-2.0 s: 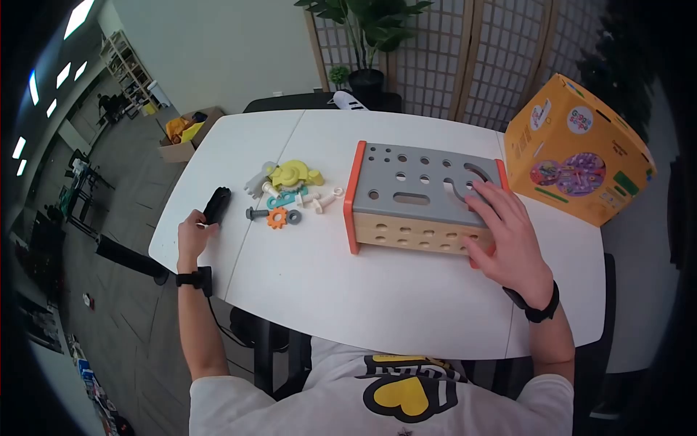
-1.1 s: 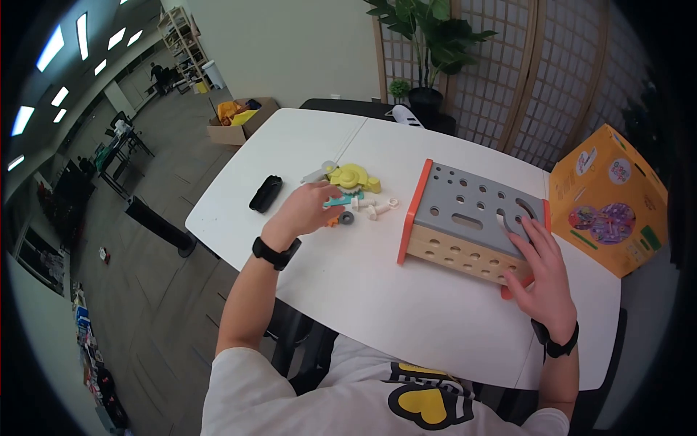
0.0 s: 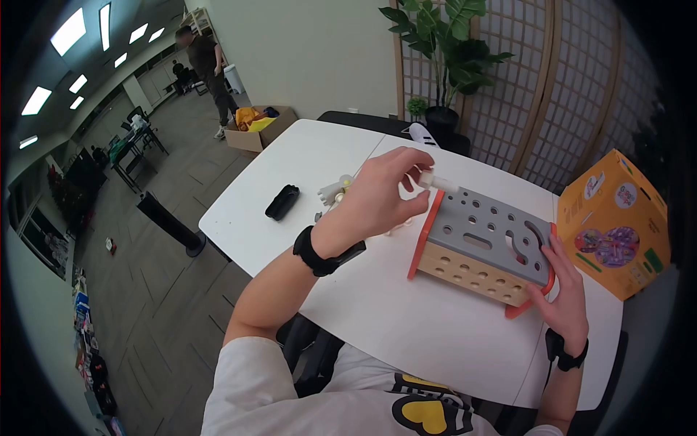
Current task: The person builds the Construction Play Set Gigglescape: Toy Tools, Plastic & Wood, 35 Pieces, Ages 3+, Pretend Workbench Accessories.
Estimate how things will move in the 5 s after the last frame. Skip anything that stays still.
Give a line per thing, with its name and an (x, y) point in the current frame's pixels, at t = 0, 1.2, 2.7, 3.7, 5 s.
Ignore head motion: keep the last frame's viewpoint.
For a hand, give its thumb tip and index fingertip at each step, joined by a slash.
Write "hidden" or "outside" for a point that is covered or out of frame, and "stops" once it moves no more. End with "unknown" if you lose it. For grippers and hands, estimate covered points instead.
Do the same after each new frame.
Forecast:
left hand: (424, 192)/(430, 171) (546, 259)/(553, 253) (544, 254)/(548, 251) (532, 251)/(542, 260) (534, 256)/(537, 252)

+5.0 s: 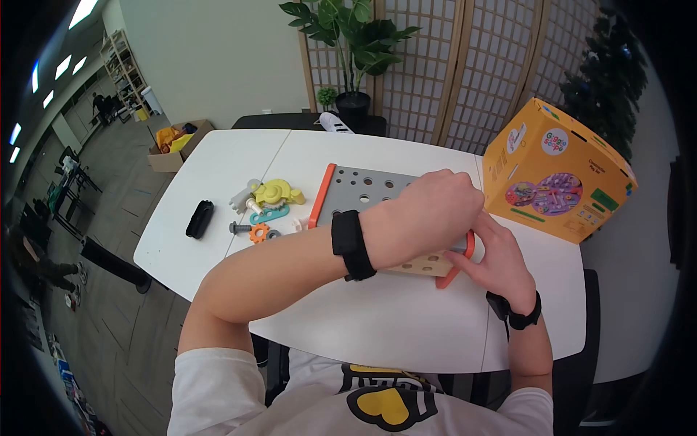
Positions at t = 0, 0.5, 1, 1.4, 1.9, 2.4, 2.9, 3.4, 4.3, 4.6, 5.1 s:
left hand: (448, 224)/(451, 218) (460, 233)/(451, 222) (459, 235)/(460, 221) (457, 229)/(453, 219) (461, 237)/(461, 226) (463, 236)/(464, 225) (457, 231)/(465, 221) (449, 225)/(455, 220) (448, 229)/(458, 223) (456, 243)/(465, 233) (457, 232)/(467, 223)

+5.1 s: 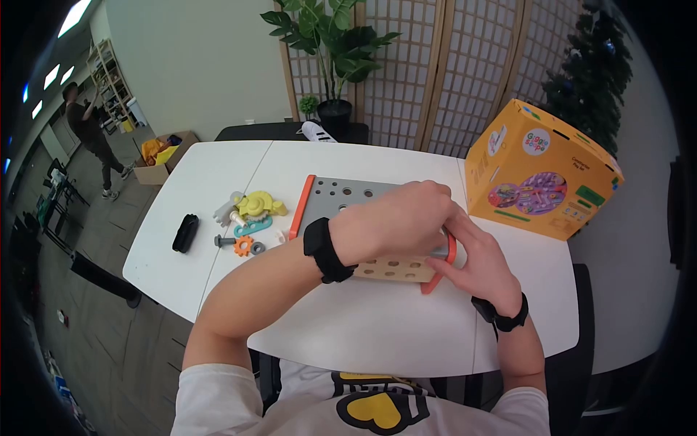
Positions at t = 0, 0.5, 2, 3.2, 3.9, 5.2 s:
wooden toy toolbox with orange ends: (375, 231) (375, 231) (371, 233) (369, 232) (367, 233) (400, 241)
white toy bolt: hidden hidden (432, 237) (425, 248) (423, 249) (460, 211)
gray toy bolt: (224, 241) (224, 241) (224, 241) (252, 234) (378, 276) (440, 255)
left hand: (437, 238)/(448, 229) (422, 238)/(435, 227) (366, 204)/(366, 189) (256, 250)/(249, 232) (384, 295)/(375, 276) (336, 284)/(358, 277)
right hand: (433, 263)/(438, 218) (432, 263)/(439, 219) (440, 279)/(439, 220) (431, 294)/(438, 235) (427, 292)/(436, 236) (459, 273)/(457, 250)

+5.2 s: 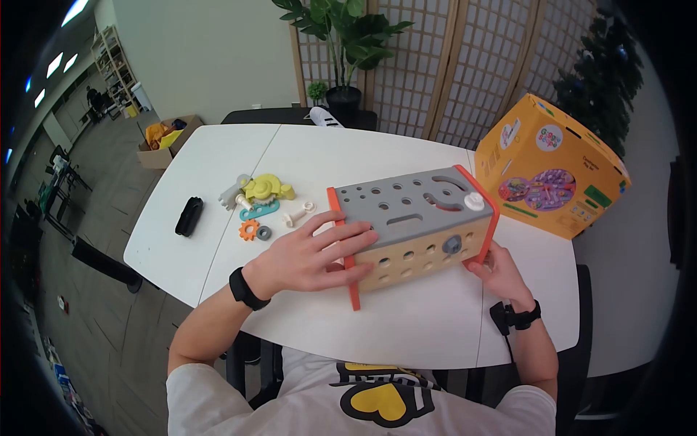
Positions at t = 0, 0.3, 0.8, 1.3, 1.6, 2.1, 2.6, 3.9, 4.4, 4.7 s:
wooden toy toolbox with orange ends: (412, 229) (408, 236) (405, 240) (406, 238) (401, 240) stops
white toy bolt: (474, 202) (440, 168) hidden hidden hidden hidden hidden hidden (389, 207) (389, 207)
gray toy bolt: (452, 245) (441, 200) (400, 193) (388, 219) (371, 224) (368, 225) hidden (378, 226) stops
gray toy nut: (264, 232) (264, 232) (264, 232) (264, 232) (264, 232) (266, 230) (369, 219) (390, 228) stops
left hand: (347, 271)/(371, 264) (349, 275)/(352, 240) (329, 238)/(327, 229) (346, 284)/(339, 274) (329, 300)/(325, 284) (266, 238)/(265, 225) (367, 227)/(371, 206) (367, 219)/(358, 221) stops
right hand: (469, 264)/(467, 241) (488, 239)/(485, 207) (478, 190)/(473, 164) (426, 158)/(412, 145) (404, 159)/(389, 148) (410, 190)/(400, 173) (386, 239)/(378, 217) (392, 225)/(394, 227) (390, 227)/(394, 226) (389, 226)/(394, 232)

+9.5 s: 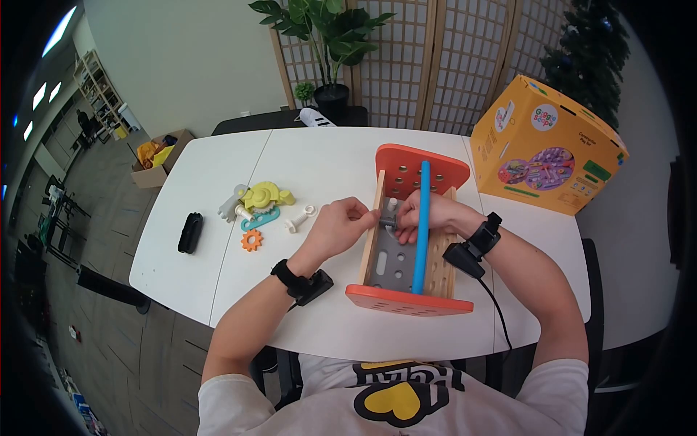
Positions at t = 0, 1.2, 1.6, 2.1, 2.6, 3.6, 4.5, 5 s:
right hand: (395, 226)/(397, 229) (399, 231)/(405, 218) (396, 229)/(402, 222) (394, 225)/(398, 233) (394, 211)/(397, 224) (396, 220)/(397, 226) stops

